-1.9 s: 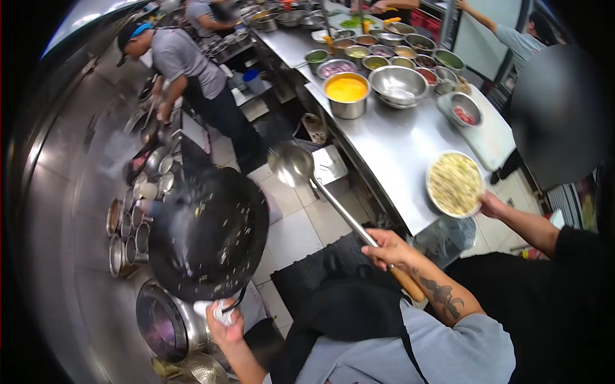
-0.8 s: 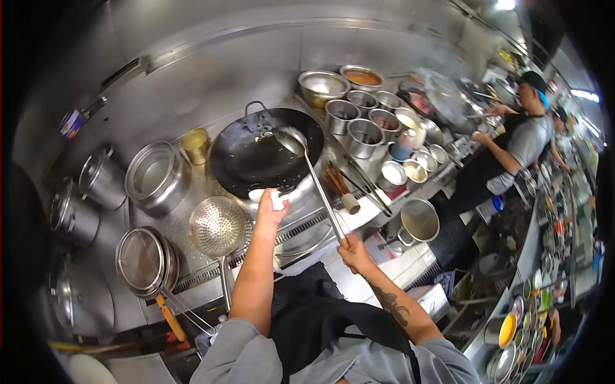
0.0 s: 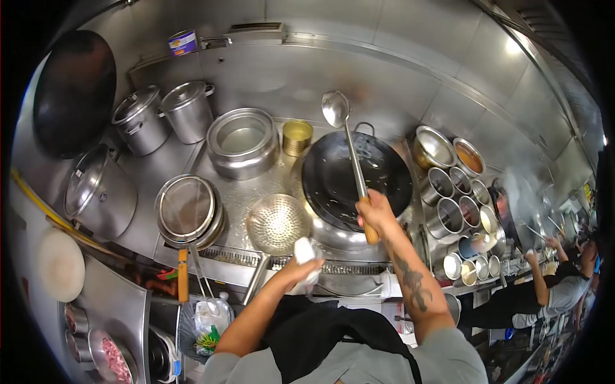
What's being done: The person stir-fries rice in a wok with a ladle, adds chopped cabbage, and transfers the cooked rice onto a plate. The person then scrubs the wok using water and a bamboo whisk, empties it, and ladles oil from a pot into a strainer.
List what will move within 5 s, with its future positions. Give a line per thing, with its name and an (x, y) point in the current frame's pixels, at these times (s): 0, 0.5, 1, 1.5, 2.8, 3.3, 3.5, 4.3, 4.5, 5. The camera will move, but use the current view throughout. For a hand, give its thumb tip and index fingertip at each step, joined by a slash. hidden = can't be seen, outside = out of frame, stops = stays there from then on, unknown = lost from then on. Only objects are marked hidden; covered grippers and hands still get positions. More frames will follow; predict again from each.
steel ladle with wooden handle: (354, 158) (284, 135) (275, 123) (244, 149) (372, 120) (264, 136) (243, 151) (386, 187) (415, 195) (430, 194)
white cloth: (306, 261) (207, 304) (206, 286) (221, 302) (291, 280) (297, 282) (288, 281) hidden hidden hidden
left hand: (319, 259)/(316, 258) (207, 300)/(202, 289) (199, 284)/(193, 269) (220, 303)/(211, 285) (292, 290)/(279, 272) (279, 284)/(272, 261) (257, 281)/(259, 265) (331, 167)/(333, 169) (352, 172)/(353, 173) (363, 161)/(362, 165)
right hand: (358, 204)/(358, 202) (283, 137)/(285, 137) (281, 152)/(284, 155) (257, 150)/(252, 153) (374, 173)/(380, 162) (267, 161)/(270, 162) (253, 160)/(252, 164) (417, 213)/(402, 211) (441, 232)/(426, 223) (439, 244)/(433, 231)

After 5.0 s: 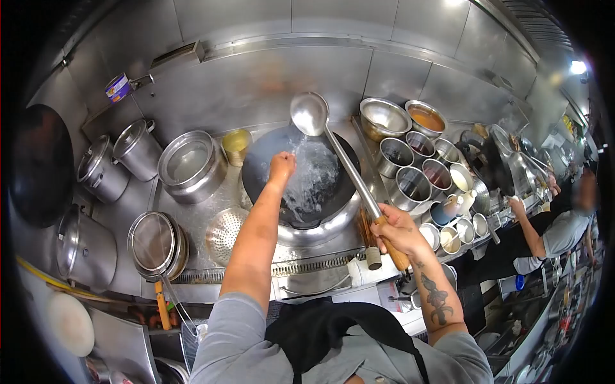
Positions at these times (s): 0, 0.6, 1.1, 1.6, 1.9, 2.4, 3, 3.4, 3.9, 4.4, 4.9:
steel ladle with wooden handle: (352, 174) (307, 213) (267, 207) (253, 207) (249, 215) (251, 208) (257, 204) (264, 230) (266, 207) (360, 210) (383, 242)
bamboo whisk: (369, 242) (369, 242) (367, 231) (301, 176) (293, 191) (299, 192) (304, 186) (316, 176) (343, 156) (436, 160) (442, 192)
left hand: (293, 155)/(294, 159) (287, 202)/(289, 208) (234, 248)/(235, 238) (218, 229)/(219, 223) (219, 238)/(216, 230) (213, 231)/(215, 220) (216, 226)/(215, 221) (239, 265)/(237, 274) (256, 264)/(250, 265) (339, 261)/(338, 254) (376, 267)/(376, 260)
right hand: (374, 228)/(367, 214) (319, 234)/(317, 229) (369, 246)/(371, 246) (326, 202)/(326, 185) (316, 199)/(320, 192) (319, 199)/(325, 190) (323, 190)/(326, 184) (332, 184)/(334, 178) (358, 183)/(365, 172) (436, 198)/(441, 185) (442, 227)/(447, 217)

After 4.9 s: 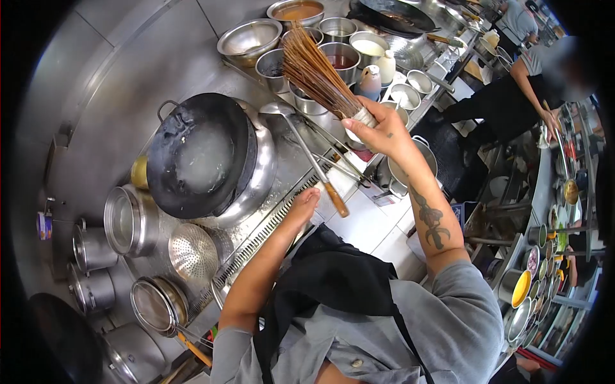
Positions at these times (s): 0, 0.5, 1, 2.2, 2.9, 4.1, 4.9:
white cloth: (236, 288) (236, 288) (236, 288) (227, 295) (225, 348) (224, 360) (213, 356)
bamboo whisk: (325, 81) (204, 139) (175, 199) (195, 157) (199, 192) (181, 200) (205, 128)
left hand: (317, 198)/(314, 190) (231, 201)/(229, 208) (235, 313)/(233, 305) (233, 296)/(223, 291) (230, 345)/(225, 338) (227, 355)/(222, 350) (216, 357)/(212, 346)
right hand: (349, 124)/(352, 106) (257, 152)/(245, 123) (190, 193)/(190, 183) (206, 152)/(207, 145) (207, 185)/(209, 173) (185, 193)/(185, 180) (214, 134)/(219, 122)

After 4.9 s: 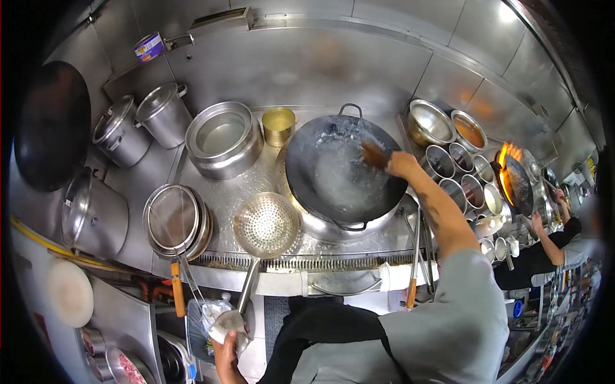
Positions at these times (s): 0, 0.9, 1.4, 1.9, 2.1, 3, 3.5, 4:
black wok: (346, 169) (346, 169) (347, 173) (347, 185) (349, 188) (394, 184) (337, 185) (355, 169)
white cloth: (229, 327) (344, 235) (329, 228) (311, 241) (310, 243) (379, 220) (272, 219) (347, 225)
bamboo whisk: (378, 158) (441, 195) (433, 246) (415, 219) (366, 220) (431, 164) (433, 200) (531, 66)
left hand: (235, 331)/(229, 316) (331, 216)/(351, 223) (342, 226)/(342, 225) (329, 244)/(327, 242) (332, 247)/(328, 245) (402, 245)/(387, 219) (300, 234)/(289, 224) (356, 223)/(356, 224)
right hand: (381, 170)/(389, 165) (435, 229)/(437, 221) (434, 263)/(427, 264) (419, 248)/(410, 243) (373, 252)/(371, 238) (420, 194)/(411, 193) (436, 227)/(441, 213) (518, 63)/(518, 56)

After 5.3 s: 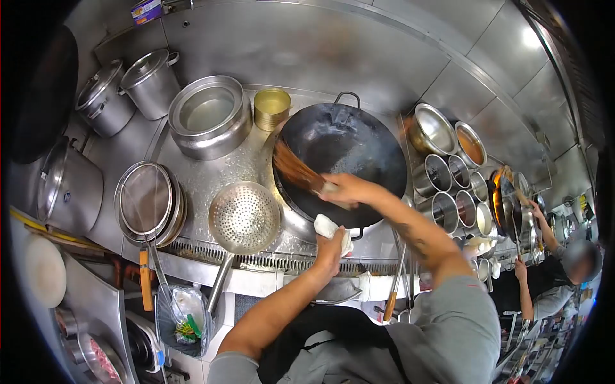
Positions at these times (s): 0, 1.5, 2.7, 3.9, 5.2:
steel ladle with wooden handle: (400, 264) (400, 264) (400, 264) (400, 264) (426, 240)
white cloth: (332, 231) (258, 287) (267, 283) stops
bamboo whisk: (305, 176) (366, 146) (374, 124) (452, 155) (385, 254)
left hand: (343, 227)/(339, 227) (267, 294)/(261, 281) (269, 295)/(252, 275) (271, 296)/(254, 275) (178, 296)/(165, 287)
right hand: (332, 193)/(328, 174) (374, 159)/(381, 148) (367, 146)/(376, 143) (445, 188)/(455, 175) (403, 283)/(405, 281)

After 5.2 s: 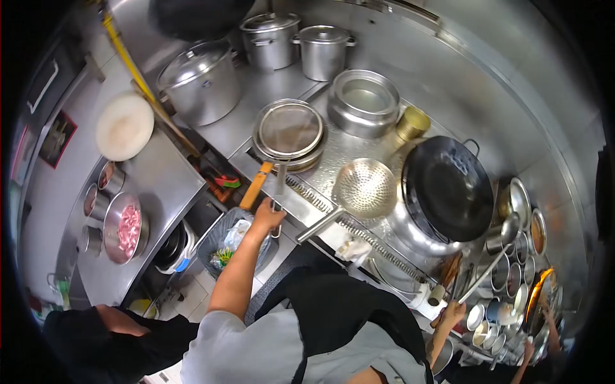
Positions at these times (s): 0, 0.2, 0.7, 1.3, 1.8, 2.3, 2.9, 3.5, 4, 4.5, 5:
steel ladle with wooden handle: (485, 274) (495, 270) (488, 251) (501, 283) (493, 254) (345, 166) (297, 167) (359, 165) (465, 224) (394, 163) (293, 170)
mesh strainer with wire handle: (289, 130) (285, 130) (291, 130) (436, 169) (453, 192) stops
mesh strainer with wooden handle: (289, 135) (286, 135) (289, 135) (436, 173) (453, 195) (448, 194) stops
left hand: (283, 212)/(272, 200) (256, 197)/(246, 189) (267, 191)/(269, 188) (399, 224)/(398, 221) (407, 232)/(405, 235) (257, 282)/(251, 281) (237, 282)/(240, 284) (241, 279)/(242, 282) (254, 269)/(254, 272) (250, 273)/(251, 278) (241, 285)/(241, 290)
right hand: (453, 302)/(455, 301) (459, 296)/(464, 294) (445, 289)/(448, 285) (454, 314)/(458, 312) (447, 302)/(452, 296) (357, 212)/(359, 212) (315, 192)/(312, 193) (384, 197)/(368, 190) (453, 254)/(452, 251) (390, 215)/(390, 205) (304, 200)/(307, 203)

